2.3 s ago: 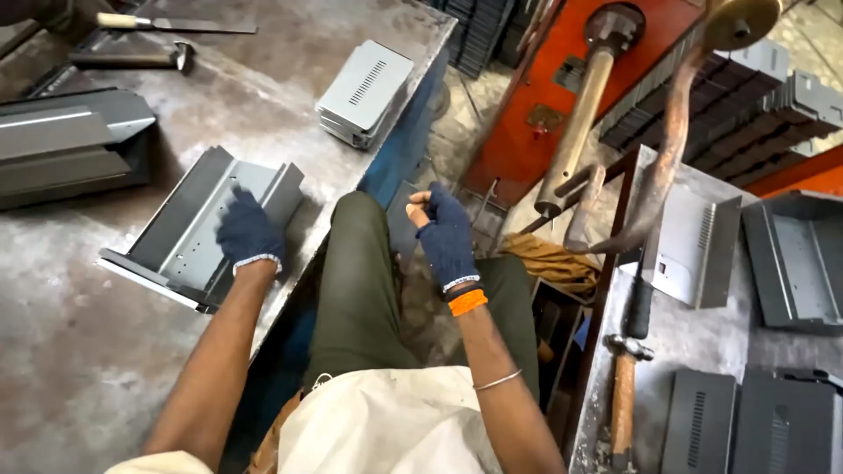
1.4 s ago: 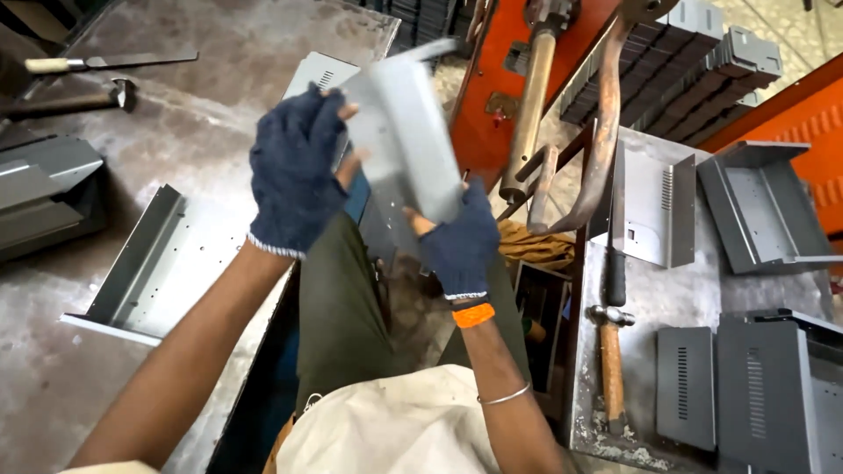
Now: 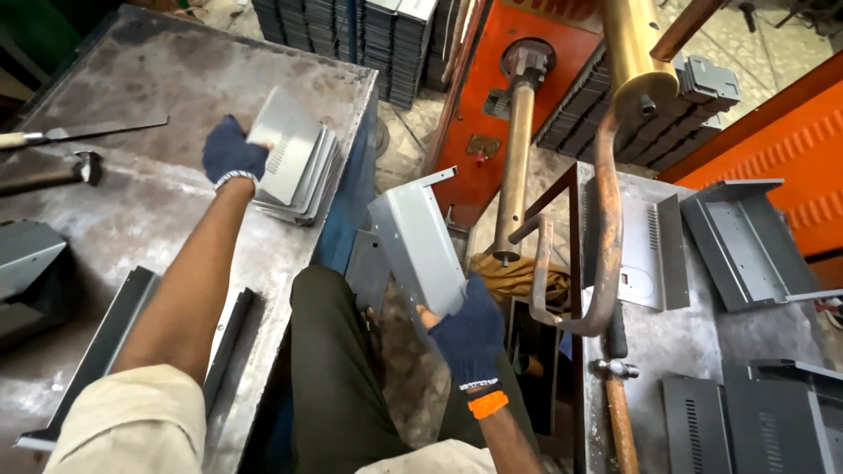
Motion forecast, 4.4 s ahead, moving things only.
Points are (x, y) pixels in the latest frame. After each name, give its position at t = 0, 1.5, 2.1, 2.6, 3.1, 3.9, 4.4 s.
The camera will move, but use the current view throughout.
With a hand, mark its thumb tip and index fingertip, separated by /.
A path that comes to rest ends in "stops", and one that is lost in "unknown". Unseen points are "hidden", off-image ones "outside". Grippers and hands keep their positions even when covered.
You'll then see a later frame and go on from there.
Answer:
grey folded sheet-metal chassis: (419, 244) (624, 338) (617, 336) (636, 300) (634, 248) (642, 249) (642, 286)
grey vented end panel: (283, 145) (463, 318) (483, 326) (508, 318) (520, 262) (521, 262) (581, 385)
left hand: (264, 148)/(243, 137) (447, 317)/(476, 347) (476, 314)/(477, 317) (545, 418)/(489, 293) (554, 352)/(497, 238) (544, 343)/(501, 243) (539, 327)/(549, 279)
right hand: (413, 309)/(467, 274) (609, 406)/(583, 365) (585, 398)/(584, 372) (601, 368)/(590, 339) (614, 301)/(611, 286) (625, 305)/(613, 284) (674, 349)/(665, 325)

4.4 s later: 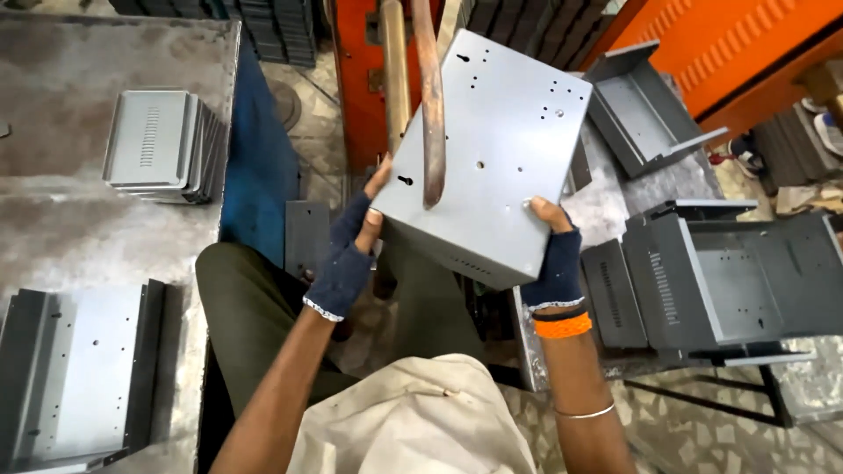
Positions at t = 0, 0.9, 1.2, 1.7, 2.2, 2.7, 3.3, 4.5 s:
grey folded sheet-metal chassis: (487, 151) (489, 130) (487, 123) (490, 127) (492, 116) (462, 115) (411, 112) (440, 205)
grey vented end panel: (458, 261) (460, 240) (458, 238) (473, 237) (487, 232) (454, 229) (392, 227) (376, 203)
left hand: (378, 208)/(388, 163) (386, 193)/(401, 176) (380, 185)/(399, 165) (396, 198)/(406, 175) (450, 220)/(414, 166) (397, 214)/(371, 163) (334, 209)/(316, 169) (401, 176)/(376, 138)
right hand: (541, 208)/(537, 191) (538, 188)/(526, 181) (548, 187)/(543, 172) (542, 165)/(535, 160) (561, 158)/(546, 155) (535, 156)/(517, 152) (467, 169)/(453, 152) (441, 137)/(444, 145)

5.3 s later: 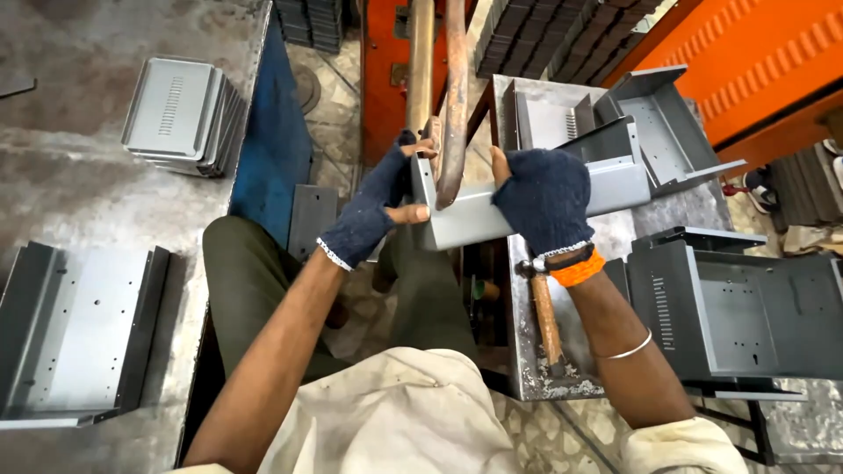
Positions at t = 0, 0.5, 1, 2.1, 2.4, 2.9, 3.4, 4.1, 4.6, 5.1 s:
grey folded sheet-metal chassis: (533, 198) (531, 195) (528, 193) (531, 198) (523, 172) (520, 204) (453, 200) (348, 192) (329, 141) (331, 143)
grey vented end panel: (421, 200) (421, 202) (420, 204) (421, 210) (413, 185) (411, 214) (440, 268) (458, 242) (459, 199) (456, 198)
left hand: (438, 211)/(431, 149) (435, 210)/(429, 151) (436, 211)/(428, 153) (433, 213)/(426, 151) (430, 184)/(423, 132) (346, 159)/(432, 168) (355, 255)/(371, 244) (417, 179)/(393, 200) (398, 147)/(390, 141) (399, 162)/(396, 144)
right hand: (496, 156)/(508, 178) (491, 158)/(507, 178) (490, 155)/(504, 177) (493, 156)/(505, 177) (486, 132)/(496, 150) (488, 160)/(500, 183) (534, 267)/(528, 258) (446, 261)/(476, 192) (436, 217)/(457, 162) (436, 215)/(456, 166)

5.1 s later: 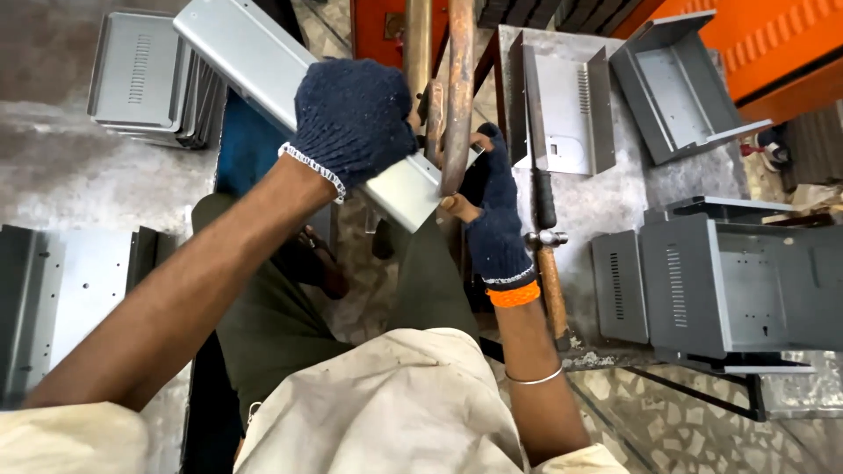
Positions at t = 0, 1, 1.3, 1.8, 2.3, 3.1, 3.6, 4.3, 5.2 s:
grey folded sheet-metal chassis: (316, 116) (332, 110) (332, 118) (330, 201) (346, 261) (372, 279) (601, 385) (833, 294) (827, 312)
grey vented end panel: (461, 178) (465, 178) (457, 187) (460, 246) (465, 246) (490, 260) (788, 464) (762, 298) hidden
wooden-handled ball-peen hammer: (552, 283) (552, 283) (552, 283) (544, 307) (532, 342) (557, 284) stops
left hand: (395, 136)/(391, 115) (414, 120)/(404, 110) (419, 118)/(396, 117) (408, 187)/(387, 194) (398, 209)/(387, 236) (425, 224)/(416, 250) (728, 409)/(671, 423) (726, 395)/(699, 380) (99, 281)/(106, 289)
right hand: (438, 200)/(461, 141) (472, 168)/(468, 142) (461, 164)/(466, 145) (522, 236)/(562, 226) (545, 322)/(536, 318) (547, 297)/(562, 266) (775, 304)/(727, 341) outside (359, 267)/(364, 266)

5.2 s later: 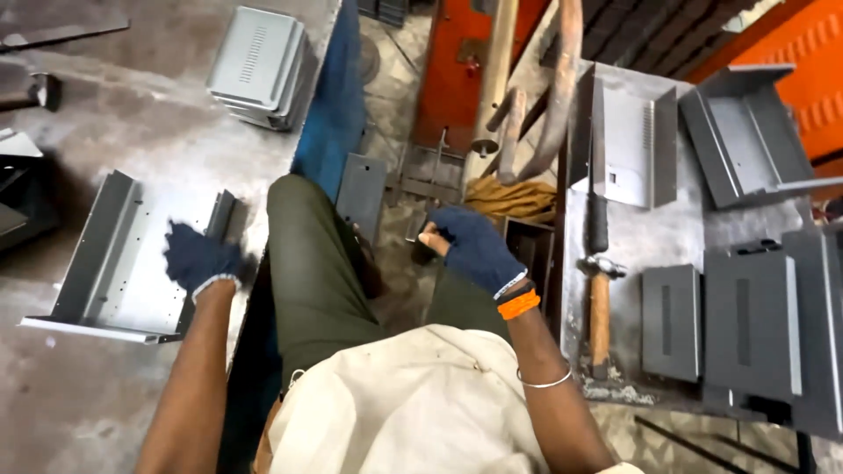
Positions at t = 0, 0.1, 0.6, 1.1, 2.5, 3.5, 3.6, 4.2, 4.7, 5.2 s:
grey folded sheet-metal chassis: (138, 261) (138, 259) (207, 197) (379, 79) outside (598, 137) (597, 133) (593, 139) (587, 145) (613, 112)
grey vented end panel: (253, 57) (253, 57) (253, 57) (256, 42) (397, 194) (411, 150) (406, 157) (452, 177) (463, 167) (478, 140)
left hand: (189, 220)/(193, 229) (206, 246)/(208, 255) (274, 208)/(248, 190) (276, 58)/(257, 27) (387, 195)/(431, 204) (421, 157)/(434, 153) (403, 147)/(421, 145) (451, 136)/(466, 171) (469, 111)/(478, 125) (527, 231)/(478, 122)
right hand: (425, 237)/(429, 238) (403, 232)/(411, 233) (272, 205)/(258, 153) (366, 141)/(429, 101) outside (583, 173)/(579, 175) (581, 170)/(579, 172) (570, 217)/(549, 189) (566, 206)/(556, 190) (587, 182)/(595, 167)

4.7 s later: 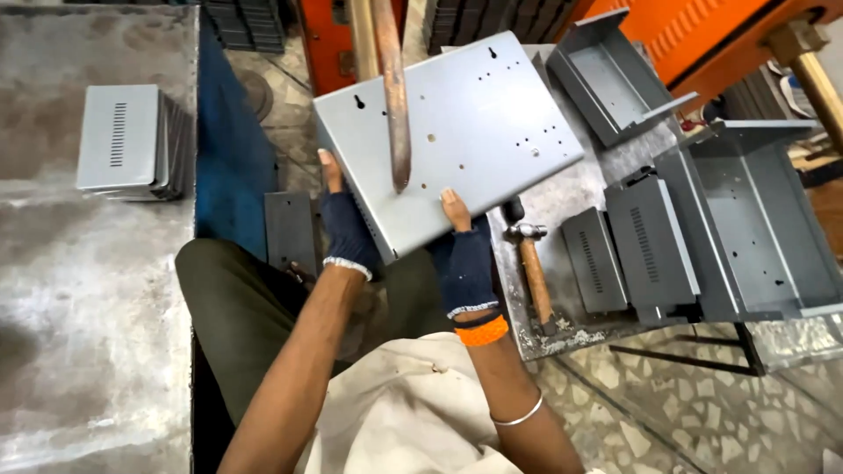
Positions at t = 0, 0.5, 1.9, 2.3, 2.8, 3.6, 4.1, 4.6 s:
grey folded sheet-metal chassis: (450, 142) (456, 110) (444, 88) (456, 92) (460, 128) (458, 109) (463, 109) (466, 110)
grey vented end panel: (353, 191) (355, 164) (351, 145) (356, 139) (422, 230) (435, 220) stops
left hand: (324, 146)/(348, 150) (415, 242)/(339, 152) (408, 209)/(337, 126) (401, 213)/(338, 128) (346, 178)/(363, 143) (361, 170)/(340, 121) (362, 165)/(368, 129) (356, 151)/(372, 136)
right hand: (449, 204)/(440, 190) (456, 179)/(462, 161) (446, 149)/(444, 137) (457, 150)/(457, 140) (502, 169)/(494, 166) (510, 160)/(500, 157) (513, 164)/(507, 160) (527, 168)/(522, 157)

